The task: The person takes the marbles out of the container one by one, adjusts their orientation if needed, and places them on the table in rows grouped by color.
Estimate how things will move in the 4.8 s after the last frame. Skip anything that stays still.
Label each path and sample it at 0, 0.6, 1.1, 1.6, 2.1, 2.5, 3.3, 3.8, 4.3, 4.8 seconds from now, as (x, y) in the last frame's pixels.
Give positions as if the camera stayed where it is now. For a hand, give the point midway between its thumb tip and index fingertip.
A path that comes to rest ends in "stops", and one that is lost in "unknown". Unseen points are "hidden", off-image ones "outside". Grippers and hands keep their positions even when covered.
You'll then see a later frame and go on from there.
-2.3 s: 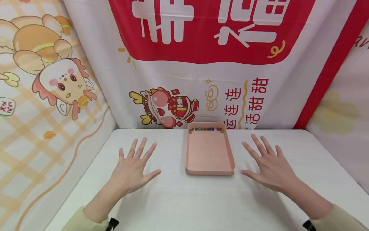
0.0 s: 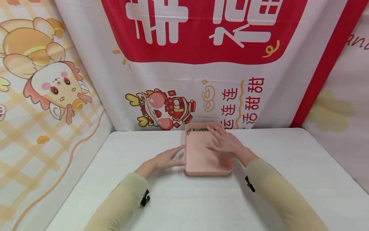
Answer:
green glass marble: (189, 133) (189, 133) (189, 133) (189, 133) (189, 133) (189, 133) (189, 135) (189, 138) (193, 132) (204, 128)
right hand: (205, 136) (196, 130) (194, 130) (187, 130) (185, 133) (185, 135) (185, 137) (187, 139) (190, 133) (201, 129)

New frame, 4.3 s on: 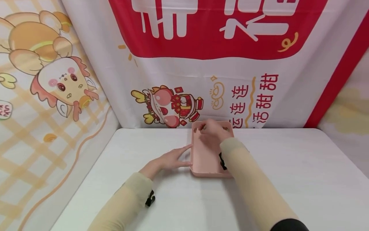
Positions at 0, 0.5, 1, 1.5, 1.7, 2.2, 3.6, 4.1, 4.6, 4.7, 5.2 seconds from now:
green glass marble: (200, 131) (212, 128) (221, 127) (237, 132) (244, 136) (249, 146) (248, 152) stops
right hand: (197, 132) (209, 128) (217, 128) (233, 133) (241, 137) (246, 146) (245, 149) (239, 135) (229, 129) (228, 128) (223, 129)

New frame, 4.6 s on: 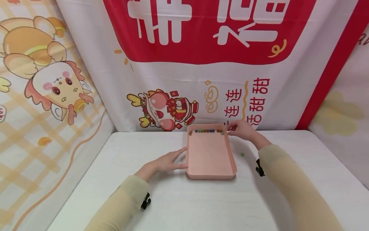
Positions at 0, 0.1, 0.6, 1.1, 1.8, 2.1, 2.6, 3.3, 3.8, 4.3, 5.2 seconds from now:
green glass marble: (222, 133) (222, 133) (222, 133) (222, 133) (222, 134) (222, 134) (221, 135) (223, 132) (229, 137) (241, 141) (248, 152)
right hand: (224, 131) (223, 131) (218, 132) (217, 134) (219, 135) (220, 137) (219, 136) (219, 131) (225, 138) (238, 141) (245, 152)

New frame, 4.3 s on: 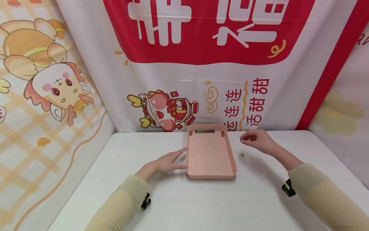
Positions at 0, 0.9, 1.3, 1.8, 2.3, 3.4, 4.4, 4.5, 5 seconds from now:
green glass marble: (241, 141) (248, 152) stops
right hand: (238, 141) (245, 152) (245, 155) (243, 155) (244, 154) (224, 137) (197, 133) stops

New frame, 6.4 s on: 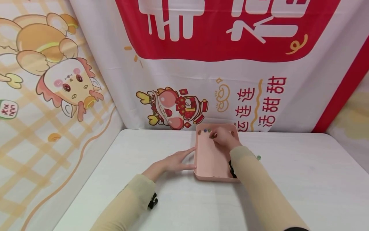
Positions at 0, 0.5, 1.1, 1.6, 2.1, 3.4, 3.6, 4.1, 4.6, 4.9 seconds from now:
green glass marble: (210, 134) (214, 136) (221, 134) (228, 135) (241, 139) (272, 160) (270, 159) (266, 157) stops
right hand: (209, 139) (211, 137) (218, 134) (223, 135) (235, 139) (269, 161) (267, 160) (262, 158) stops

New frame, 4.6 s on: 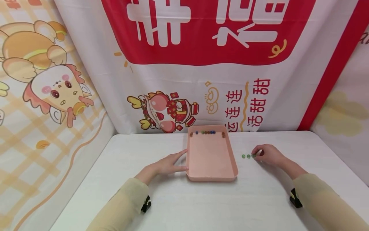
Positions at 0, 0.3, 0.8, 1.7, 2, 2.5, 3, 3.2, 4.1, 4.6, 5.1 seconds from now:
right hand: (250, 157) (250, 156) (248, 147) (217, 130) (208, 128) (200, 132) (196, 134) (197, 135) (198, 137) (202, 140) (204, 137)

